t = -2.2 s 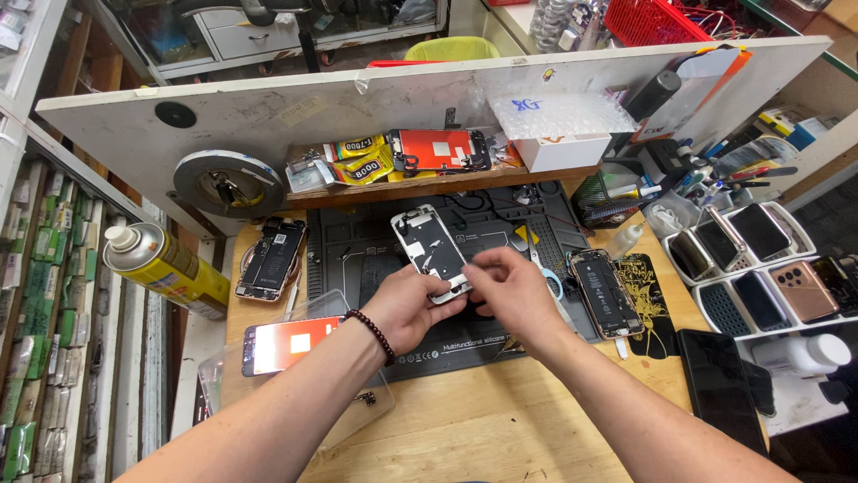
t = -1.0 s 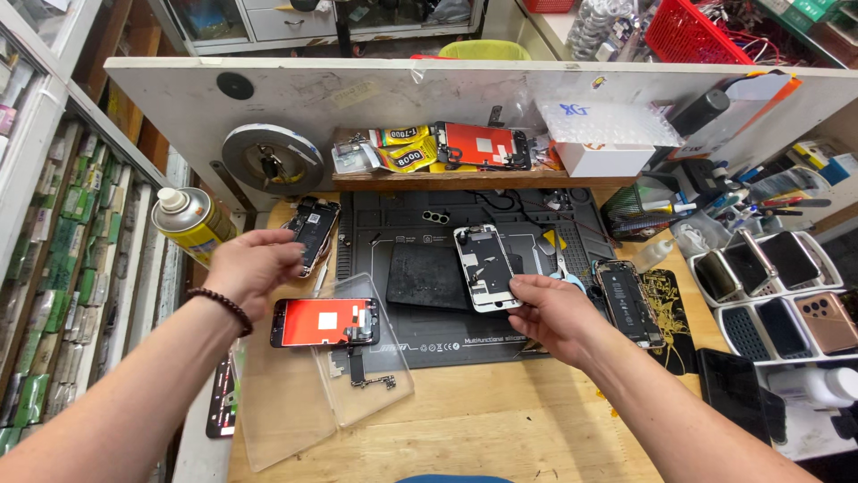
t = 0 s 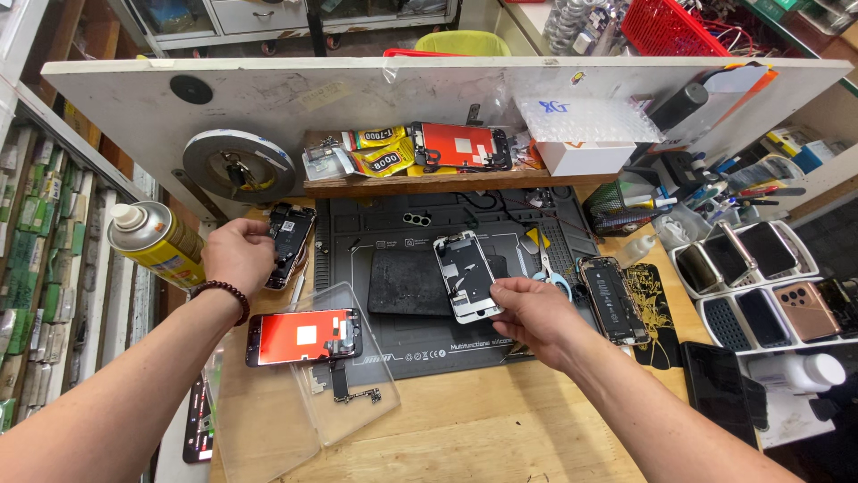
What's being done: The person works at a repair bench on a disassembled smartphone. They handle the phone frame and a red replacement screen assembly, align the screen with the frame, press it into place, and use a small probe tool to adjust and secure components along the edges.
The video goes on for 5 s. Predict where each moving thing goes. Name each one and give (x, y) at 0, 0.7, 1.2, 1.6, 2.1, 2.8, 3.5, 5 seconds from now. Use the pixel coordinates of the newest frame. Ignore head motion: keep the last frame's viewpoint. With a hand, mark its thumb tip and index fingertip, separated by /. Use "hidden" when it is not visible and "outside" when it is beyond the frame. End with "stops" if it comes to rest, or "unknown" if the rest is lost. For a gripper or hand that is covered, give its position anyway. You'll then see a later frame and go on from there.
white phone screen assembly: (466, 275) (436, 260) (435, 257) (427, 237) (385, 260) (426, 244) (465, 289) (561, 298)
left hand: (264, 244)/(265, 232) (405, 253)/(411, 256) (408, 249)/(415, 251) (417, 227)/(430, 239) (357, 215)/(408, 225) (423, 240)/(435, 248) (443, 277)/(436, 280) (421, 283)/(422, 279)
right hand: (493, 289)/(489, 289) (472, 277)/(462, 276) (464, 278)/(456, 275) (442, 279)/(439, 264) (410, 278)/(416, 233) (432, 267)/(432, 250) (486, 290)/(483, 278) (556, 333)/(580, 278)

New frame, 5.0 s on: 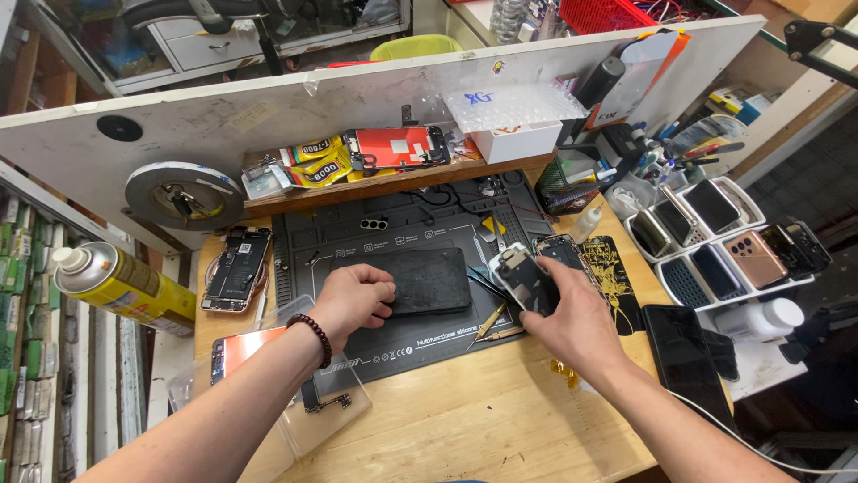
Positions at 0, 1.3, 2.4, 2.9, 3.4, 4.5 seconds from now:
white phone screen assembly: (524, 280) (615, 264) stops
red-backed replacement screen: (252, 353) (252, 353) (252, 353) (252, 353) (252, 353) (287, 339)
left hand: (392, 287)/(393, 283) (310, 273)/(309, 268) (267, 275)/(262, 276) (393, 297)/(387, 299) (371, 298)/(365, 283) (315, 304)/(317, 306)
right hand: (528, 316)/(545, 259) (505, 278)/(506, 267) (438, 300)/(437, 288) (398, 284)/(393, 293) (405, 285)/(404, 282) (415, 266)/(412, 270)

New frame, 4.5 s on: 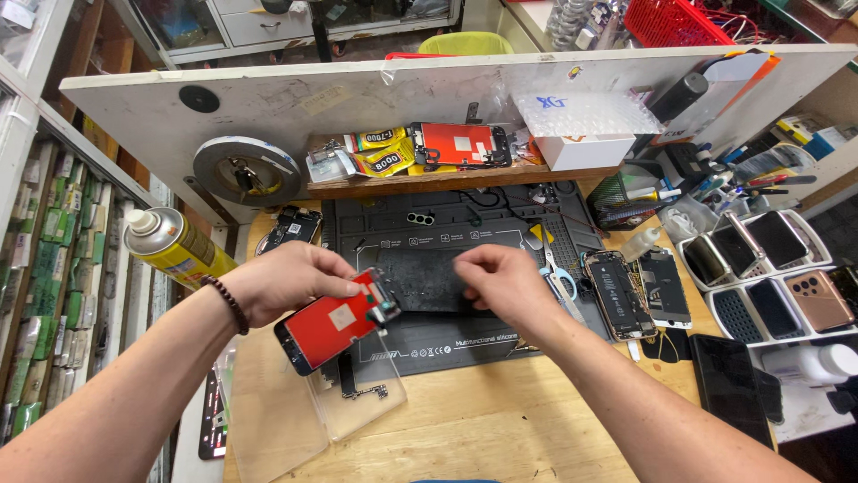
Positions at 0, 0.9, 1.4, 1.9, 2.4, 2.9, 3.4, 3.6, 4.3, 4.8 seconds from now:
red-backed replacement screen: (335, 322) (427, 253) (419, 266) (398, 256) (415, 260) (502, 247) (518, 253) (511, 247) (485, 257) (480, 255)
left hand: (354, 289)/(354, 292) (422, 271)/(431, 273) (424, 287)/(419, 266) (405, 277)/(401, 261) (414, 275)/(416, 263) (447, 261)/(450, 263) (464, 287)/(462, 283) (459, 284)/(456, 280) (459, 298)/(466, 293) (455, 295)/(464, 290)
right hand: (455, 264)/(451, 268) (483, 269)/(472, 267) (487, 277)/(482, 277) (482, 286)/(483, 262) (482, 284)/(482, 279) (517, 266)/(512, 268) (528, 271)/(526, 271) (521, 265)/(518, 265) (499, 273)/(494, 274) (494, 268)/(488, 269)

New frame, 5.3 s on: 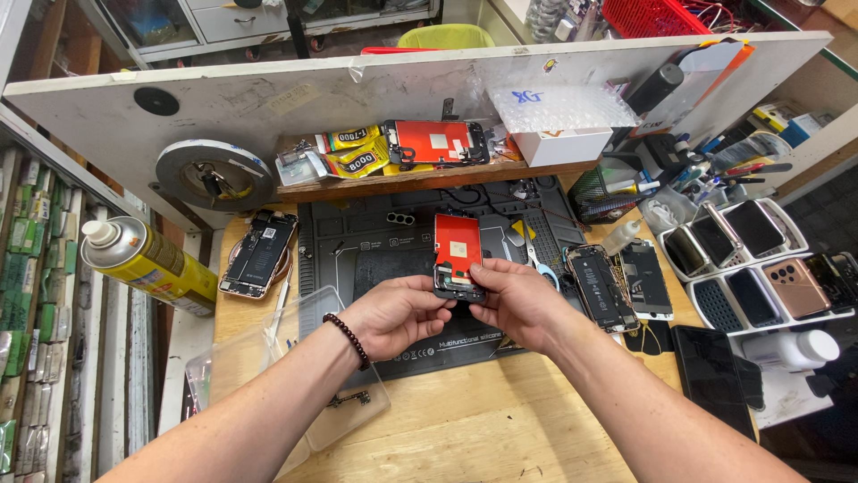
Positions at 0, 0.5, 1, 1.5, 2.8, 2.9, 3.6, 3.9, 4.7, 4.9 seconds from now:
red-backed replacement screen: (459, 254) (441, 249) (437, 248) (433, 244) (436, 244) (436, 244) (432, 253) stops
left hand: (443, 296)/(450, 289) (440, 288)/(443, 283) (437, 288)/(440, 278) (433, 285)/(434, 273) (432, 292)/(435, 277) (434, 291)/(438, 277) (428, 296)/(422, 281) (418, 294)/(404, 269) (429, 300)/(437, 294) (431, 299)/(437, 294)
right hand: (476, 267)/(470, 268) (460, 270)/(456, 267) (458, 282)/(453, 259) (452, 287)/(456, 261) (455, 294)/(456, 289) (455, 293)/(456, 288) (456, 301)/(443, 275) (455, 300)/(443, 282) (454, 304)/(452, 295) (491, 267)/(492, 254)

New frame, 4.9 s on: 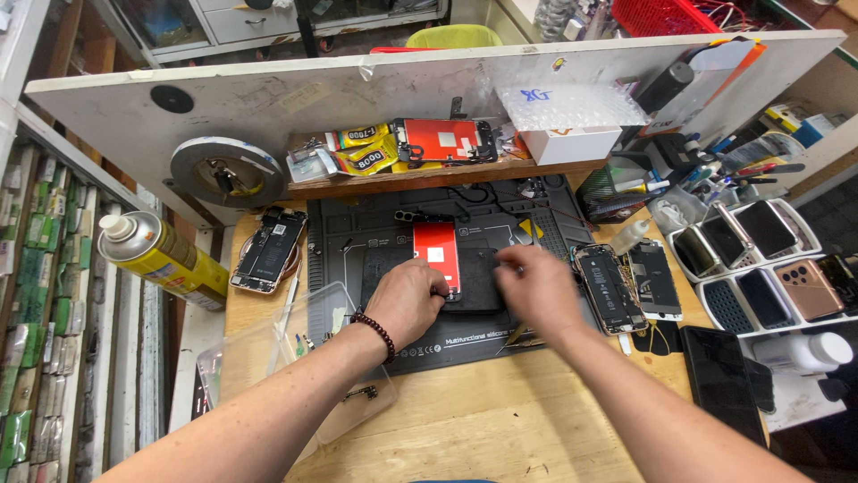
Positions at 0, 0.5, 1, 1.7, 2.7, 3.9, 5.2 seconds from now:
right hand: (498, 266)/(499, 253) (528, 270)/(531, 265) (512, 300)/(522, 287) (471, 299)/(474, 292) (471, 295)/(474, 290) (460, 295)/(463, 287) (465, 309)/(461, 293)

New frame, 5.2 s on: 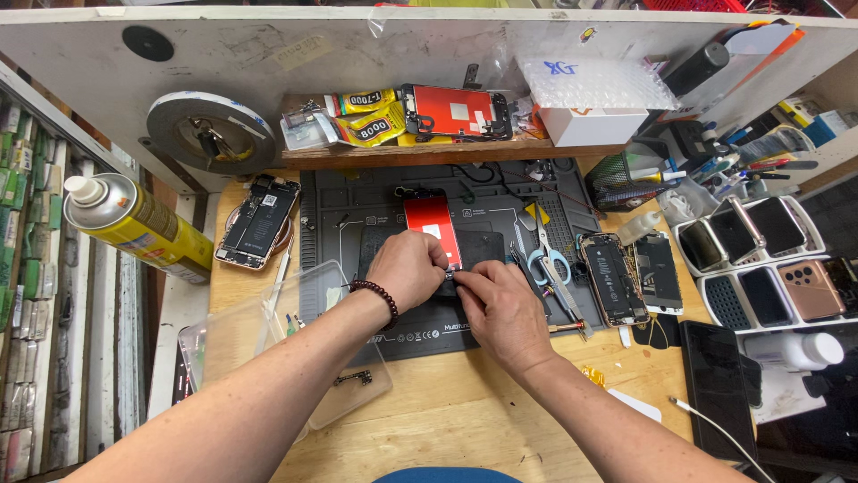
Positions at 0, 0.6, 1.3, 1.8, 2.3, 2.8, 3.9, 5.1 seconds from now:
left hand: (437, 270)/(442, 268) (440, 272)/(443, 270) (440, 273)/(443, 270) (440, 272)/(444, 269) (439, 272)/(445, 269) (446, 271)/(442, 263) (408, 254)/(414, 247) (440, 277)/(438, 254)
right hand: (462, 292)/(459, 276) (464, 292)/(462, 278) (468, 288)/(460, 273) (468, 298)/(459, 275) (464, 294)/(457, 282) (463, 275)/(462, 264) (458, 279)/(457, 269) (461, 271)/(452, 261)

